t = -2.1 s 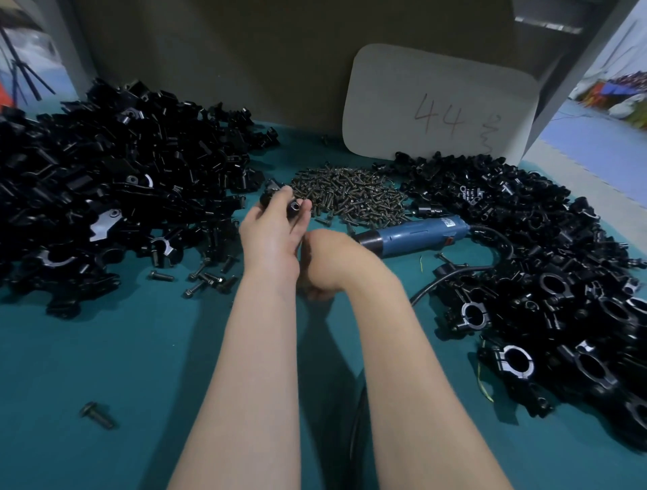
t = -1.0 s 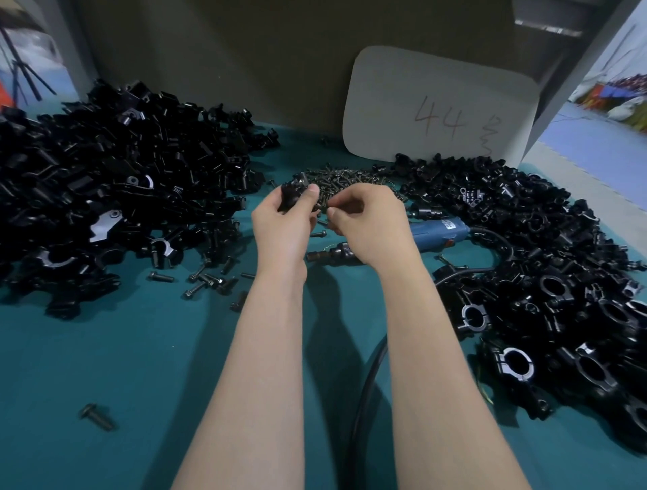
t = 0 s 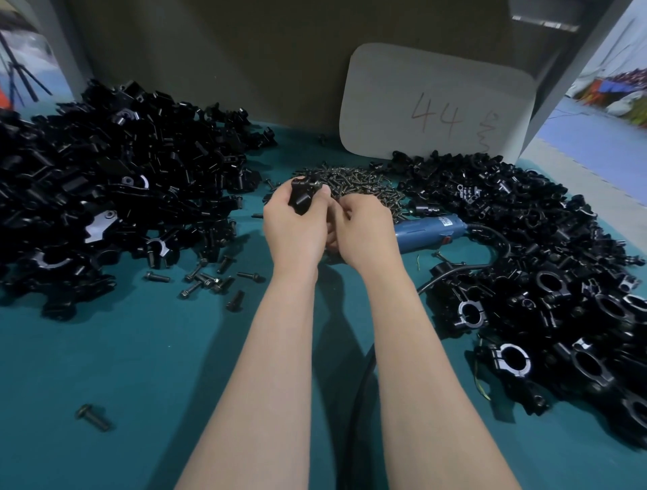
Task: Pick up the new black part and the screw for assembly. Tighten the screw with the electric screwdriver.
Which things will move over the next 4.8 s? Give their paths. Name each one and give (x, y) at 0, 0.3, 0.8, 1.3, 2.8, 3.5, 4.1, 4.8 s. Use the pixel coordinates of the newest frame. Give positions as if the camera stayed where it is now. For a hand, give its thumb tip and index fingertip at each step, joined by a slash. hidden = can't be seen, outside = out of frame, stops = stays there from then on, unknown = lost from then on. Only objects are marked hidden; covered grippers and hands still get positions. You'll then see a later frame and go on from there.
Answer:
black ring clamp: (304, 196) (302, 196) (304, 198) (305, 198) (293, 198) (287, 207) (289, 211) (279, 218)
blue electric screwdriver: (407, 235) (407, 235) (407, 235) (407, 235) (407, 235) (395, 237) (392, 238) (429, 198)
left hand: (321, 189)/(323, 189) (319, 188)/(319, 189) (321, 191)/(323, 191) (324, 195)/(323, 196) (312, 194)/(313, 197) (299, 199)/(298, 201) (297, 197)/(298, 203) (292, 211)/(287, 218)
right hand: (333, 197)/(333, 229) (340, 204)/(327, 201) (335, 187)/(329, 222) (328, 193)/(331, 226) (330, 199)/(331, 206) (373, 214)/(407, 212) (375, 221)/(395, 215) (444, 163)/(421, 175)

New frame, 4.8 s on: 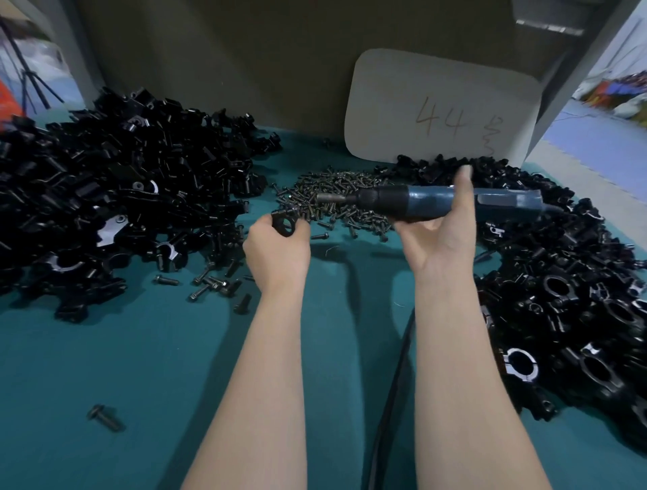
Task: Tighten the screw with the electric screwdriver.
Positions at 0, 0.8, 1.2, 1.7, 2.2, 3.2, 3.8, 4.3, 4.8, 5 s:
black ring clamp: (286, 222) (296, 227) (297, 226) (296, 224) (297, 224) (302, 227) (313, 247) (323, 264) (286, 212) (284, 210)
blue electric screwdriver: (435, 202) (433, 209) (431, 212) (432, 203) (432, 196) (432, 189) hidden hidden (459, 184) (436, 190)
left hand: (298, 215)/(294, 223) (308, 224)/(300, 233) (307, 225)/(300, 231) (306, 225)/(297, 232) (309, 225)/(297, 227) (312, 229)/(303, 234) (331, 259)/(313, 268) (336, 251)/(315, 268) (298, 207)/(290, 213) (295, 202)/(295, 207)
right hand: (449, 168)/(427, 180) (475, 180)/(447, 189) (479, 182)/(455, 191) (477, 178)/(456, 184) (474, 175)/(461, 179) (466, 165)/(457, 164) unknown

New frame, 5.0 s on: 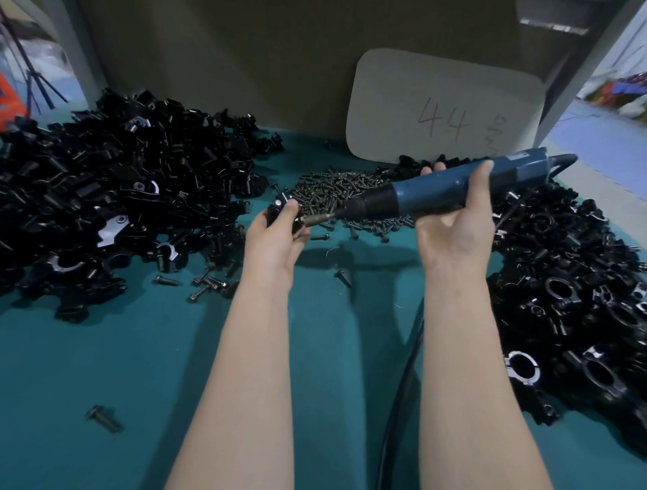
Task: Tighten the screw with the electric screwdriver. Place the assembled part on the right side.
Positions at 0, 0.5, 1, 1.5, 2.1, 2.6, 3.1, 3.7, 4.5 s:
black ring clamp: (284, 211) (283, 213) (268, 216) (265, 216) (268, 216) (280, 206) (292, 220) (313, 200) (586, 242)
blue electric screwdriver: (437, 191) (434, 190) (417, 168) (411, 164) (409, 159) (435, 145) (450, 159) (406, 251) (420, 237)
left hand: (296, 203)/(295, 208) (292, 202)/(292, 208) (282, 208)/(284, 214) (278, 202)/(280, 212) (280, 204)/(284, 213) (292, 197)/(293, 205) (304, 218)/(285, 213) (329, 209)/(322, 177) (577, 239)/(591, 241)
right hand: (475, 162)/(456, 162) (480, 161)/(460, 162) (438, 143)/(438, 137) (424, 137)/(436, 132) (417, 133)/(436, 126) (462, 122)/(440, 106) (490, 129)/(447, 129) (392, 233)/(436, 202) (615, 240)/(622, 234)

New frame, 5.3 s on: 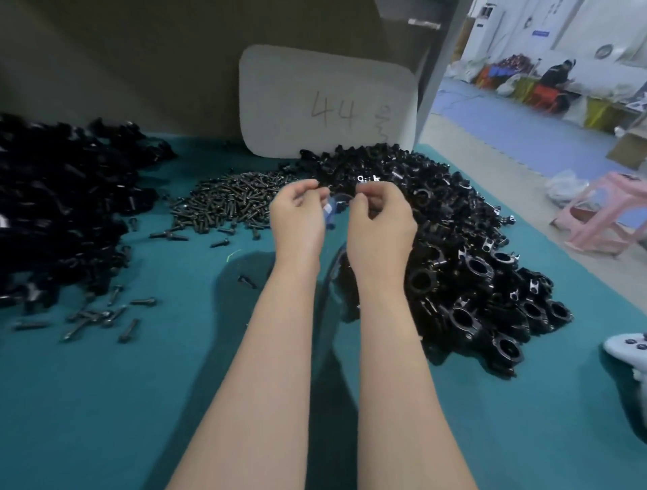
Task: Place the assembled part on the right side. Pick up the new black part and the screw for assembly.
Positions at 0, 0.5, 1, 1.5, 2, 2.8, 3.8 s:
black clamp body: hidden (117, 251) (118, 215) (280, 183) (309, 173) (302, 181) (265, 202)
left hand: (309, 196)/(322, 182) (28, 228)/(29, 208) (18, 225)/(15, 205) (266, 171)/(266, 180) (304, 167)/(309, 168) (293, 166)/(306, 172) (261, 187)/(269, 185)
right hand: (362, 193)/(355, 186) (100, 253)/(91, 224) (127, 211)/(123, 200) (296, 185)/(290, 171) (354, 211)/(377, 196) (367, 199)/(378, 205) (296, 186)/(303, 187)

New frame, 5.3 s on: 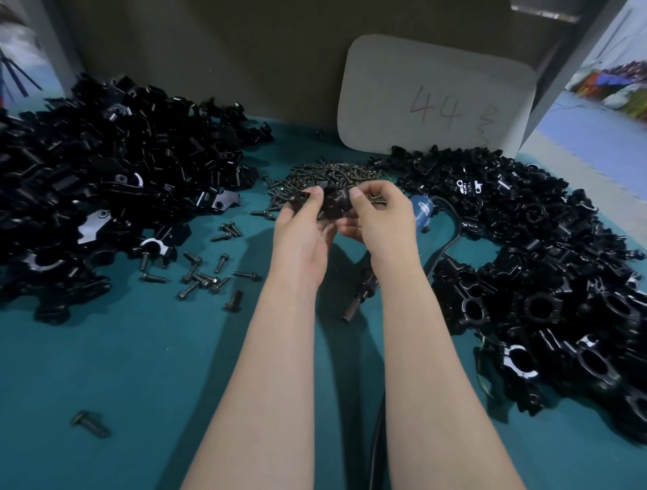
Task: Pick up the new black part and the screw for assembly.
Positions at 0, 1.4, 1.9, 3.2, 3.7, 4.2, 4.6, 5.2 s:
black clamp body: (318, 204) (338, 188) (340, 187) (332, 184) (283, 192) (277, 200) (309, 201) (321, 208)
black clamp cap: (342, 200) (352, 179) (352, 180) (342, 175) hidden hidden hidden hidden
left hand: (319, 190)/(321, 188) (352, 178)/(337, 167) (353, 183)/(330, 163) (343, 177)/(336, 171) (283, 175)/(294, 185) (259, 190)/(280, 197) (318, 191)/(300, 193) (331, 214)/(316, 209)
right hand: (357, 191)/(353, 189) (357, 180)/(342, 184) (356, 182)/(341, 185) (341, 184)/(333, 178) (355, 188)/(338, 182) (318, 231)/(316, 226) (330, 182)/(328, 183) (343, 197)/(331, 200)

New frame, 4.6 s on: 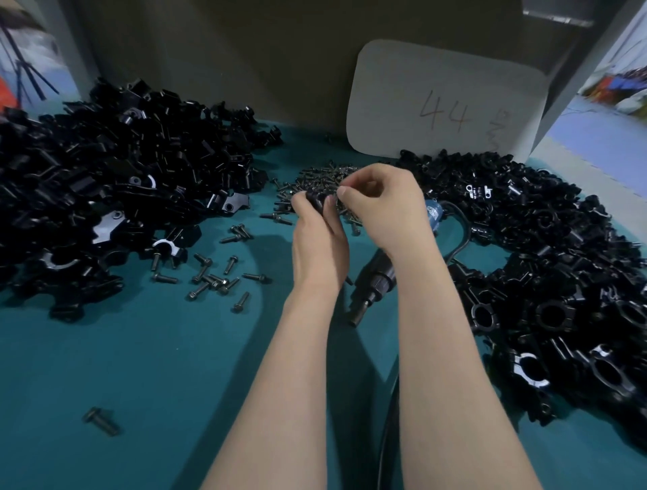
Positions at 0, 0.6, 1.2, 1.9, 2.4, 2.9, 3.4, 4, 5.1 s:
black clamp body: (318, 204) (330, 211) (334, 213) (332, 213) (325, 211) (314, 209) (318, 210) (285, 206) (293, 200)
dark metal screw: (338, 196) (341, 208) (344, 211) (335, 208) (332, 204) (320, 204) (326, 205) hidden (299, 188)
left hand: (327, 195)/(310, 196) (340, 217)/(325, 212) (344, 218)/(328, 213) (342, 225)/(323, 210) (338, 221)/(317, 210) (326, 203)/(313, 215) (334, 207)/(314, 214) (292, 201)/(291, 207) (303, 190)/(288, 197)
right hand: (340, 186)/(338, 187) (353, 201)/(340, 203) (359, 208)/(345, 211) (337, 201)/(337, 206) (337, 198)/(338, 200) (324, 197)/(327, 197) (329, 193)/(333, 199) (373, 211)/(361, 202) (324, 217)/(315, 212)

